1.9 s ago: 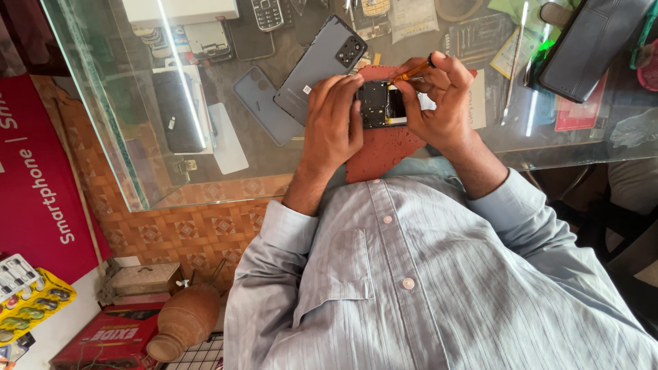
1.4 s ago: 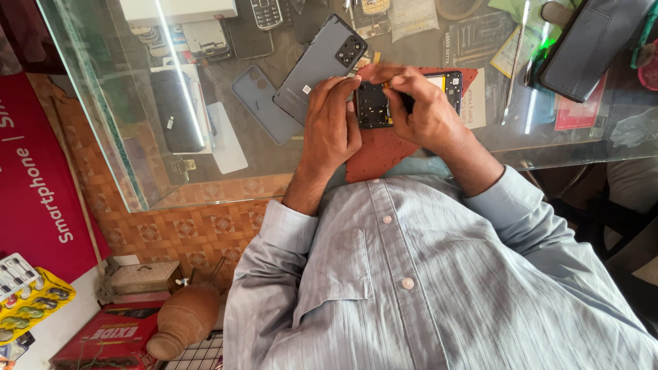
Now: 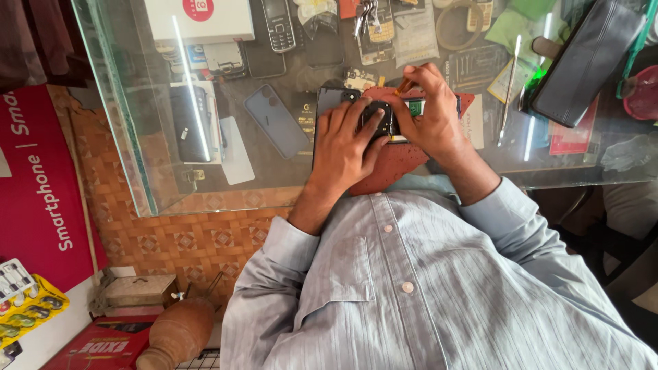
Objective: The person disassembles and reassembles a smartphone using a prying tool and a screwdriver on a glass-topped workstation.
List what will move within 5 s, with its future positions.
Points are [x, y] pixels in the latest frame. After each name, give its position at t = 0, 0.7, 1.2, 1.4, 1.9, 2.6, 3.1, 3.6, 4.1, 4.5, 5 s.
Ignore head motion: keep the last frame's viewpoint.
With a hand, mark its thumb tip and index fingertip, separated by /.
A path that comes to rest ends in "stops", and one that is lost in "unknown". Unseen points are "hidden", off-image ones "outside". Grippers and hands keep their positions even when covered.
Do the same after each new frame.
orange-handled screwdriver: [405, 86] [384, 151] [411, 169] [404, 166] [393, 111] [379, 118] [381, 115] [383, 124] [386, 111] [378, 112] [396, 104]
left hand: [386, 140]/[379, 112] [378, 125]/[379, 111] [346, 113]/[357, 88] [358, 135]/[355, 101] [373, 144]/[351, 93] [371, 146]/[357, 100] [372, 146]/[352, 95] [372, 145]/[352, 94] [375, 145]/[354, 94] [373, 145]/[357, 97] [371, 145]/[350, 93]
right hand: [388, 98]/[403, 72] [397, 120]/[380, 98] [416, 166]/[398, 157] [421, 156]/[406, 149] [389, 122]/[407, 101] [373, 124]/[380, 108] [372, 127]/[382, 106] [377, 129]/[386, 110] [375, 121]/[387, 93] [377, 125]/[369, 106] [394, 114]/[404, 81]

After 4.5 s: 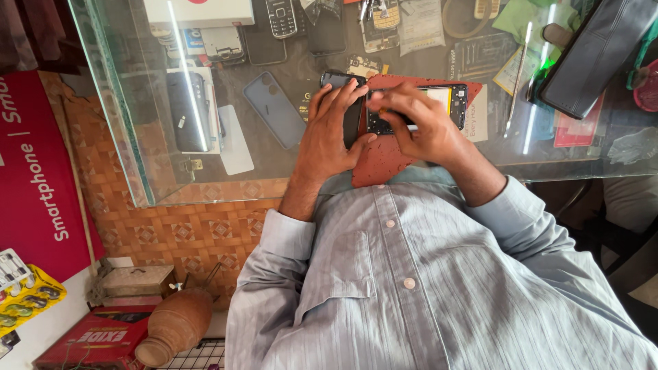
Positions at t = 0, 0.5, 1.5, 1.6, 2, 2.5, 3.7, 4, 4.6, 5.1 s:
orange-handled screwdriver: [382, 103] [402, 94] [371, 124] [376, 118] [377, 114] [384, 130] [392, 99] [390, 84] [379, 95] [382, 83]
left hand: [376, 137]/[361, 87] [374, 137]/[354, 83] [373, 136]/[353, 82] [365, 137]/[361, 89] [373, 138]/[361, 88] [370, 141]/[352, 84] [372, 141]/[360, 90] [372, 141]/[350, 84] stops
right hand: [381, 117]/[375, 97] [399, 106]/[411, 70] [373, 131]/[377, 125] [371, 130]/[370, 125] [373, 120]/[375, 110] [377, 130]/[377, 121] [391, 108]/[408, 83] [384, 97]/[410, 70] [376, 102]/[383, 96] [369, 97]/[383, 81]

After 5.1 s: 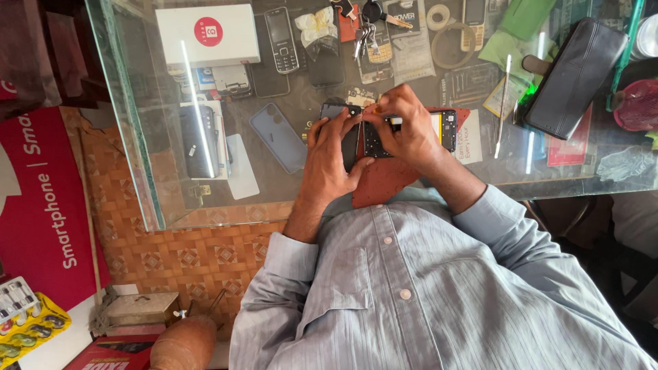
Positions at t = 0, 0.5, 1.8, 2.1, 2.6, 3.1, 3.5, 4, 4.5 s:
orange-handled screwdriver: [376, 108] [371, 112] [370, 112] [370, 112] [365, 118] [369, 119] [371, 110] [355, 150] [357, 153]
left hand: [372, 160]/[344, 109] [372, 161]/[346, 109] [370, 159]/[346, 109] [366, 153]/[344, 108] [354, 33]/[340, 3] [419, 5]/[427, 4] [326, 106]/[330, 96] [364, 143]/[360, 125] [371, 154]/[358, 130]
right hand: [366, 121]/[376, 106] [376, 124]/[378, 109] [369, 117]/[375, 98] [371, 116]/[380, 100] [377, 125]/[372, 117] [369, 127]/[376, 118] [370, 117]/[375, 98] [370, 137]/[353, 124] [376, 146]/[364, 136]

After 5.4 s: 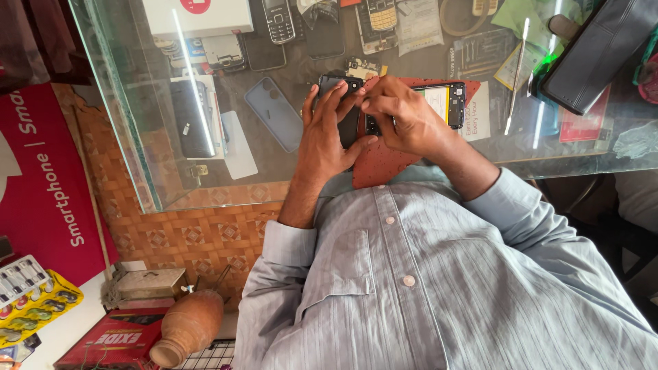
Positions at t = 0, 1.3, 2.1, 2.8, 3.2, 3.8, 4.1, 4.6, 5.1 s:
orange-handled screwdriver: [368, 101] [370, 91] [391, 104] [387, 122] [390, 116] [366, 123] [369, 121] [363, 121] [378, 113]
dark gray phone back cover: [341, 111] [341, 111] [341, 111] [341, 111] [341, 111] [341, 111] [338, 106] [330, 103] [324, 100]
right hand: [369, 114]/[363, 103] [364, 106]/[376, 81] [386, 119]/[407, 89] [383, 128]/[396, 110] [382, 127]/[398, 111] [371, 135]/[366, 127] [369, 129]/[364, 117] [375, 127]/[374, 117] [371, 123]/[380, 105]

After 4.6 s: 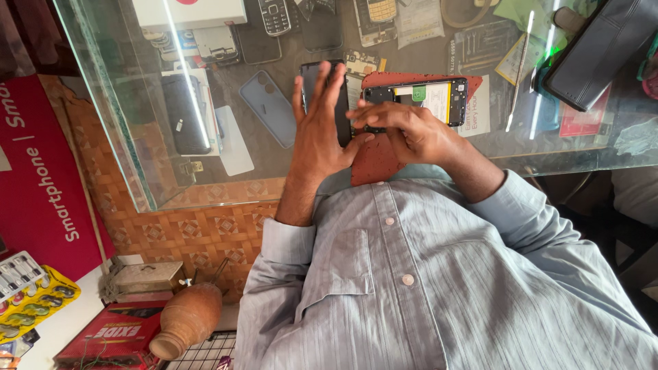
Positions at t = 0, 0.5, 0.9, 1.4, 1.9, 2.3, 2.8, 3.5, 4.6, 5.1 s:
orange-handled screwdriver: [362, 120] [377, 112] [375, 128] [377, 111] [382, 118] [394, 101] [402, 116] [373, 141] [386, 129] [385, 121]
left hand: [375, 134]/[338, 72] [375, 136]/[360, 85] [374, 136]/[358, 83] [371, 132]/[355, 83] [371, 133]/[357, 81] [369, 127]/[367, 96] [373, 115]/[368, 114] [365, 133]/[360, 86] [369, 134]/[355, 85] [369, 136]/[357, 85]
right hand: [374, 125]/[374, 116] [370, 121]/[380, 103] [377, 126]/[375, 114] [370, 119]/[376, 98] [378, 123]/[381, 109] [393, 110]/[406, 85] [394, 125]/[419, 105] [381, 142]/[381, 145] [372, 133]/[380, 117] [378, 141]/[383, 128]

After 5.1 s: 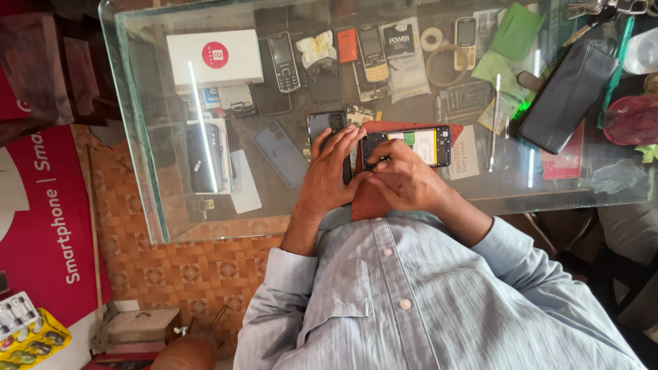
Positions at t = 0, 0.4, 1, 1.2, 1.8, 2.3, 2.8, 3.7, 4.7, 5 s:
orange-handled screwdriver: [381, 160] [381, 164] [382, 165] [387, 159] [378, 159] [355, 179] [373, 164] [373, 166] [367, 168] [383, 152]
right hand: [376, 177]/[380, 165] [374, 178]/[372, 166] [377, 170]/[383, 154] [386, 166]/[395, 147] [375, 168]/[386, 151] [370, 195]/[361, 185] [363, 172]/[364, 153] [365, 169]/[362, 156] [372, 170]/[368, 158] [385, 159]/[394, 137]

